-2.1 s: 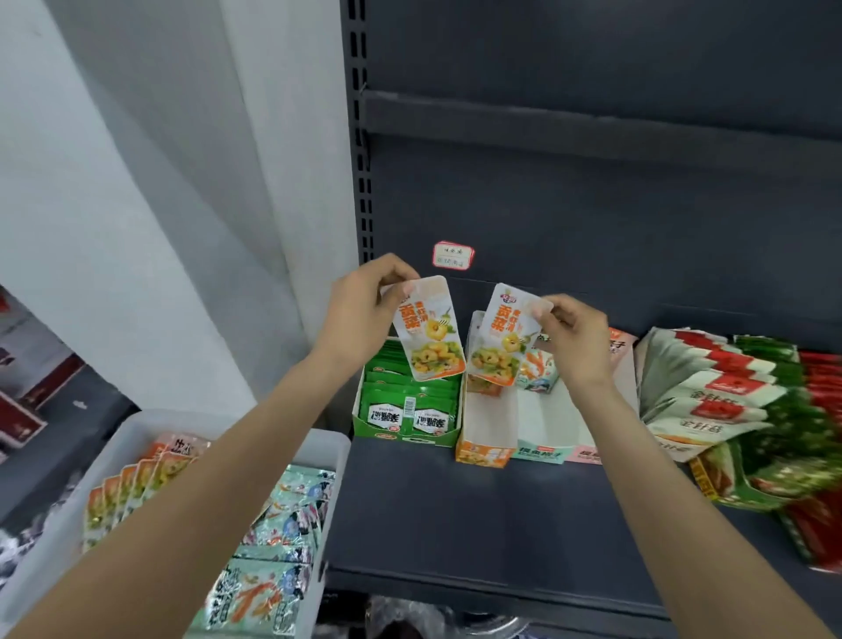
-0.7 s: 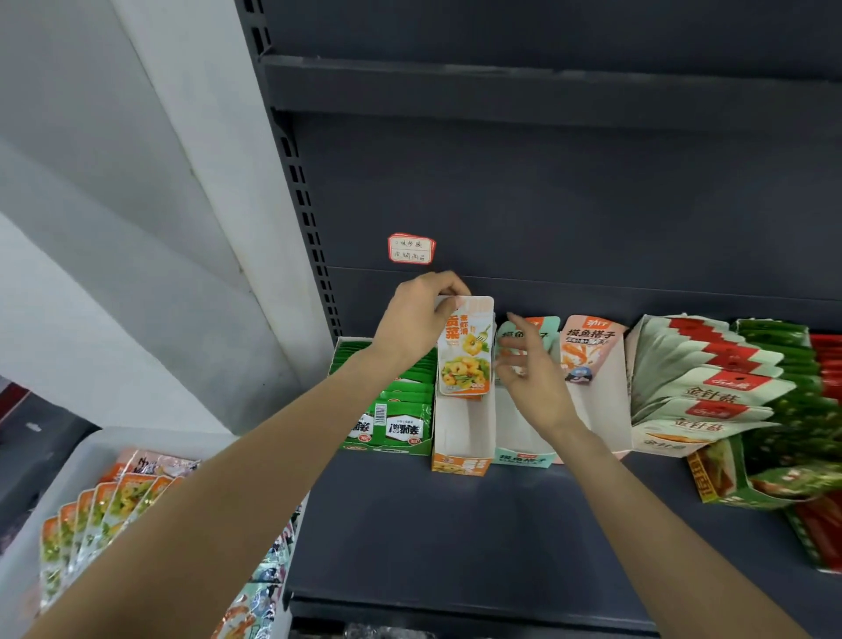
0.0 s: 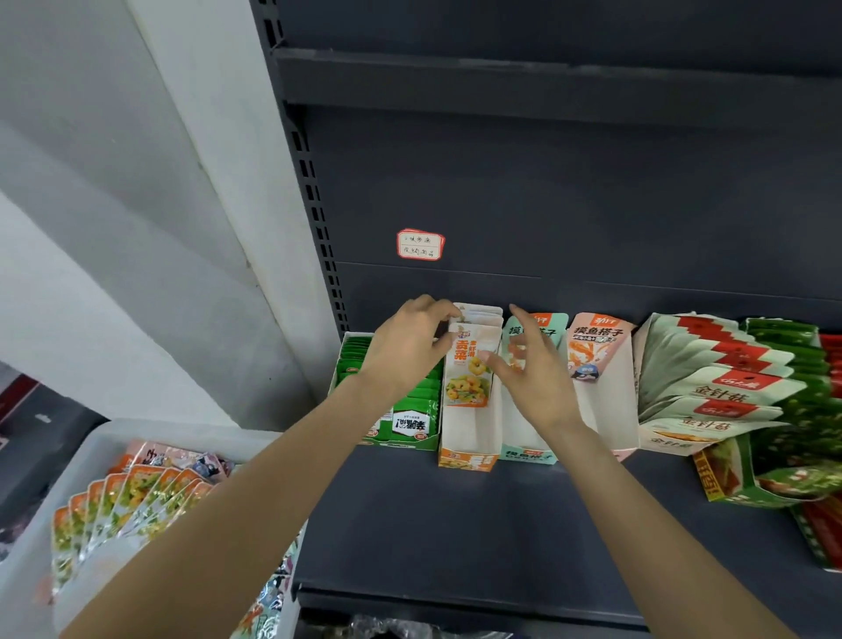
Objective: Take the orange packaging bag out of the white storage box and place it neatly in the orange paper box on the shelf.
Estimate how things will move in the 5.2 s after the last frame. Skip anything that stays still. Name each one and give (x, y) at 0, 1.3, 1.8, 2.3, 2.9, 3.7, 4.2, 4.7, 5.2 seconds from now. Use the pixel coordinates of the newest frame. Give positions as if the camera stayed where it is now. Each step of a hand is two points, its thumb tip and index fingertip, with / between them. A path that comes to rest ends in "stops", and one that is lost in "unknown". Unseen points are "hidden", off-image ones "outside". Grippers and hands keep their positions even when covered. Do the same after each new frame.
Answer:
orange and white snack packet: (470, 365) hidden hidden hidden (458, 379) (458, 379) (458, 379) hidden hidden
orange and white snack packet: hidden (139, 560) (171, 534) (178, 499) (163, 449) (476, 344) (490, 341) (472, 374) (473, 379)
orange and white snack packet: hidden hidden hidden (150, 536) (93, 475) (387, 354) (407, 346) (399, 349) (448, 341)
left hand: (453, 328)/(457, 308) (115, 574)/(115, 494) (117, 558)/(120, 491) (101, 543)/(106, 514) (67, 439)/(76, 442) (384, 309)/(395, 309) (403, 304)/(416, 305) (398, 309)/(409, 310) (449, 301)/(460, 300)
right hand: (483, 349)/(511, 305) (172, 553)/(191, 471) (209, 498)/(223, 495) (197, 496)/(210, 504) (207, 424)/(213, 443) (511, 322)/(504, 325) (520, 320)/(514, 317) (500, 342)/(494, 328) (517, 330)/(507, 320)

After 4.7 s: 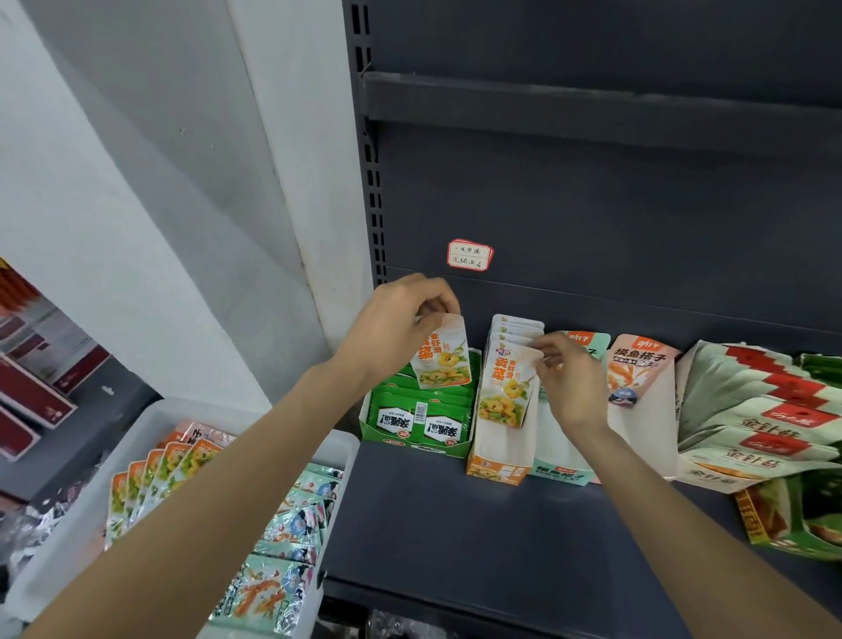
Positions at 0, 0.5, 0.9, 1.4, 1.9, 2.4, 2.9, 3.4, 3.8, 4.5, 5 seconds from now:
orange and white snack packet: (442, 352) (491, 348) (529, 346) (510, 376) (507, 384) (500, 387) stops
orange and white snack packet: hidden hidden hidden hidden hidden hidden (227, 507) (227, 507) (222, 499) (211, 504) (175, 500)
orange and white snack packet: hidden hidden hidden hidden hidden hidden hidden hidden hidden (167, 516) (124, 507)
left hand: (445, 313)/(456, 314) (494, 309)/(506, 308) (549, 307)/(559, 308) (495, 332)/(505, 330) (492, 337)/(503, 331) (408, 379)/(413, 358) (177, 505)/(185, 453) (162, 544)/(167, 474) (156, 536)/(170, 476) (156, 512)/(158, 483) (134, 473)/(143, 465)
right hand: (537, 357)/(532, 342) (556, 345)/(546, 335) (548, 350)/(539, 340) (536, 359)/(535, 352) (542, 361)/(538, 350) (435, 388)/(426, 366) (228, 486)/(245, 441) (207, 535)/(242, 458) (224, 485)/(251, 455) (237, 494)/(237, 497) (190, 482)/(207, 468)

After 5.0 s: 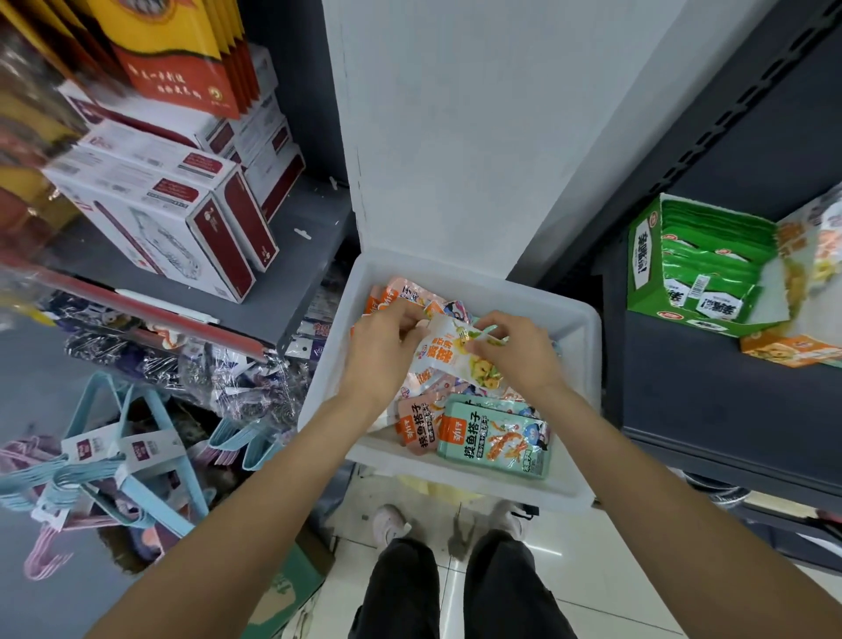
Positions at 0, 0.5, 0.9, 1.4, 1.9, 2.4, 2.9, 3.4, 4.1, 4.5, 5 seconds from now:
orange and white snack packet: (463, 356) (692, 315) outside outside outside outside outside hidden hidden hidden hidden
orange and white snack packet: (416, 358) (634, 279) outside outside outside outside (841, 269) (837, 283) (841, 273) (841, 273) hidden
left hand: (421, 325)/(425, 318) (650, 251)/(666, 238) outside outside outside outside outside outside (508, 310)/(498, 285) (372, 369)/(356, 311) (361, 385)/(350, 315)
right hand: (465, 339)/(472, 327) (659, 280)/(669, 282) outside outside outside outside outside outside (582, 329)/(576, 280) (449, 368)/(454, 311) (413, 374)/(413, 305)

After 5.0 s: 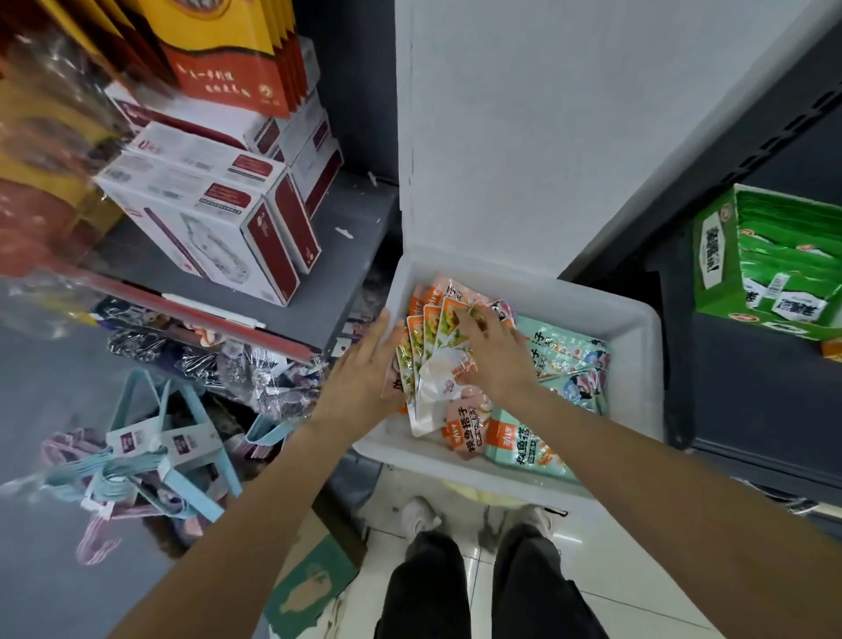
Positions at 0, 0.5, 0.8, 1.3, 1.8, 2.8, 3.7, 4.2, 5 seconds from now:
orange and white snack packet: (447, 365) (497, 340) (501, 353) (520, 351) (524, 354) outside outside outside hidden
orange and white snack packet: hidden (456, 367) (456, 367) (466, 361) (466, 364) outside outside outside outside
left hand: (410, 391)/(398, 318) (423, 377)/(413, 334) (456, 378)/(434, 315) (444, 362)/(444, 306) (434, 349)/(430, 328) outside outside outside outside
right hand: (459, 377)/(460, 306) (506, 328)/(507, 325) (514, 343)/(507, 333) (536, 340)/(531, 333) (546, 339)/(539, 342) outside outside outside outside

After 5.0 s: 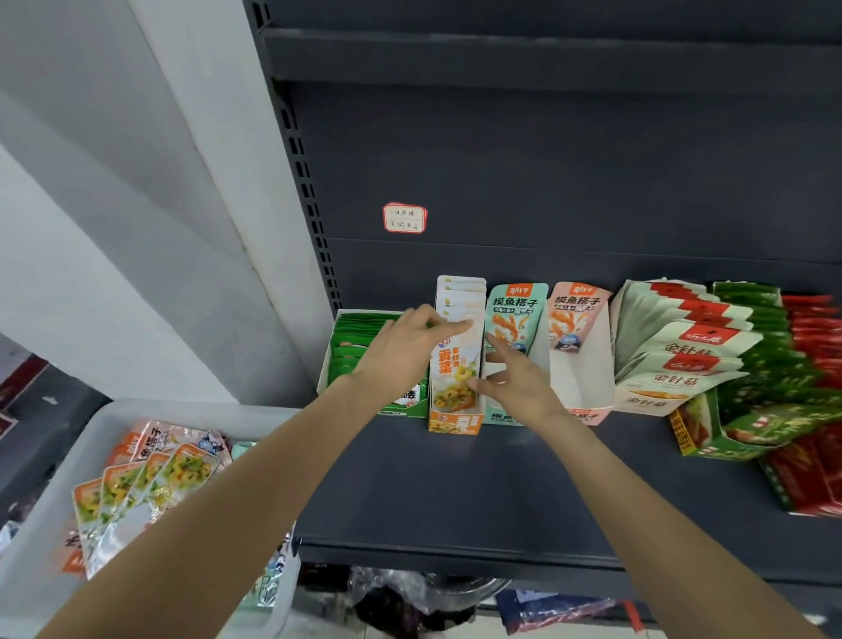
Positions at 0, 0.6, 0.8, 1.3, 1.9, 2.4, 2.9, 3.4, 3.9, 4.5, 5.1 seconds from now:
orange and white snack packet: (168, 491) (168, 491) (168, 491) (168, 491) (168, 491) (159, 502) (85, 502) (41, 522) (87, 455) (363, 359) (423, 347)
orange and white snack packet: hidden hidden hidden hidden hidden (96, 481) (126, 482) (138, 493) (166, 435) (453, 344) (460, 382)
left hand: (415, 347)/(466, 310) (347, 368)/(345, 352) (220, 413)/(224, 397) (33, 547)/(42, 492) (25, 551)/(23, 494) (46, 519)/(59, 476) (19, 499)/(28, 492) outside (33, 444)/(45, 438) (326, 328)/(335, 330) (392, 311)/(402, 310)
right hand: (469, 378)/(483, 330) (389, 382)/(385, 345) (280, 422)/(269, 390) (124, 528)/(131, 460) (138, 496)/(161, 434) (165, 455)/(172, 442) (119, 494)/(133, 459) (147, 493)/(170, 452) (174, 444)/(187, 385) (464, 343)/(468, 315) (477, 350)/(477, 333)

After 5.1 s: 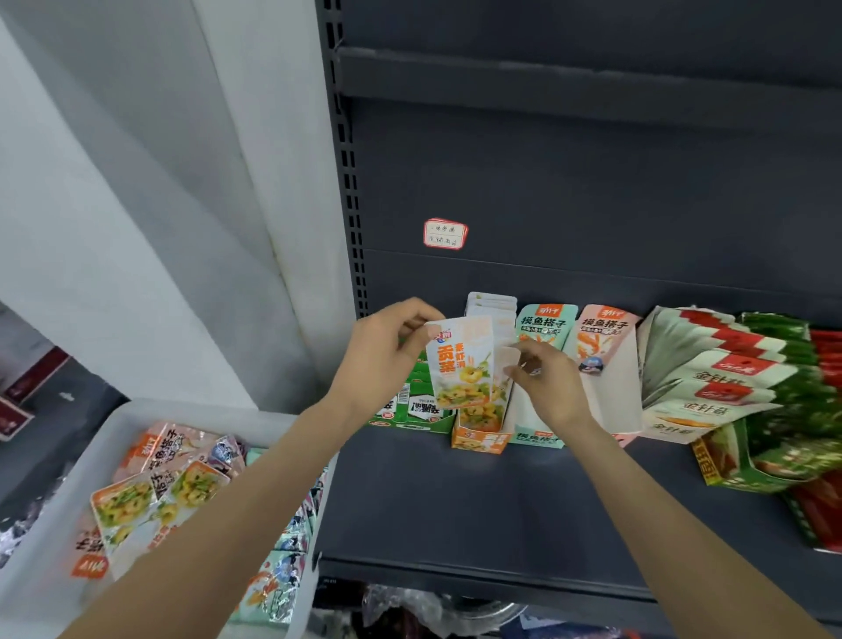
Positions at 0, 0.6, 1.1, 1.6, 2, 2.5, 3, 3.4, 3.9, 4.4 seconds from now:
orange and white snack packet: (462, 362) (486, 393) (485, 382) (485, 382) (485, 382) (485, 382) (485, 382) (485, 382) (485, 382) hidden
orange and white snack packet: (178, 507) (178, 507) (178, 507) (178, 507) (178, 507) (194, 511) (217, 460) (210, 469) (237, 411) (468, 361)
orange and white snack packet: (125, 520) (125, 520) (125, 520) (125, 520) (125, 520) (125, 520) (125, 520) (138, 508) (131, 422) (345, 344)
left hand: (435, 325)/(445, 325) (471, 358)/(478, 352) (338, 396)/(345, 379) (75, 546)/(82, 473) (61, 575)/(37, 484) (80, 535)/(83, 469) (128, 503)/(136, 443) (131, 505)/(132, 446) (104, 419)/(94, 386) (298, 355)/(296, 352)
right hand: (506, 368)/(506, 350) (519, 363)/(512, 341) (379, 389)/(373, 359) (156, 494)/(168, 440) (150, 545)/(157, 464) (183, 475)/(197, 453) (214, 460)/(216, 460) (207, 474)/(205, 470) (231, 410)/(230, 408) (483, 359)/(482, 369)

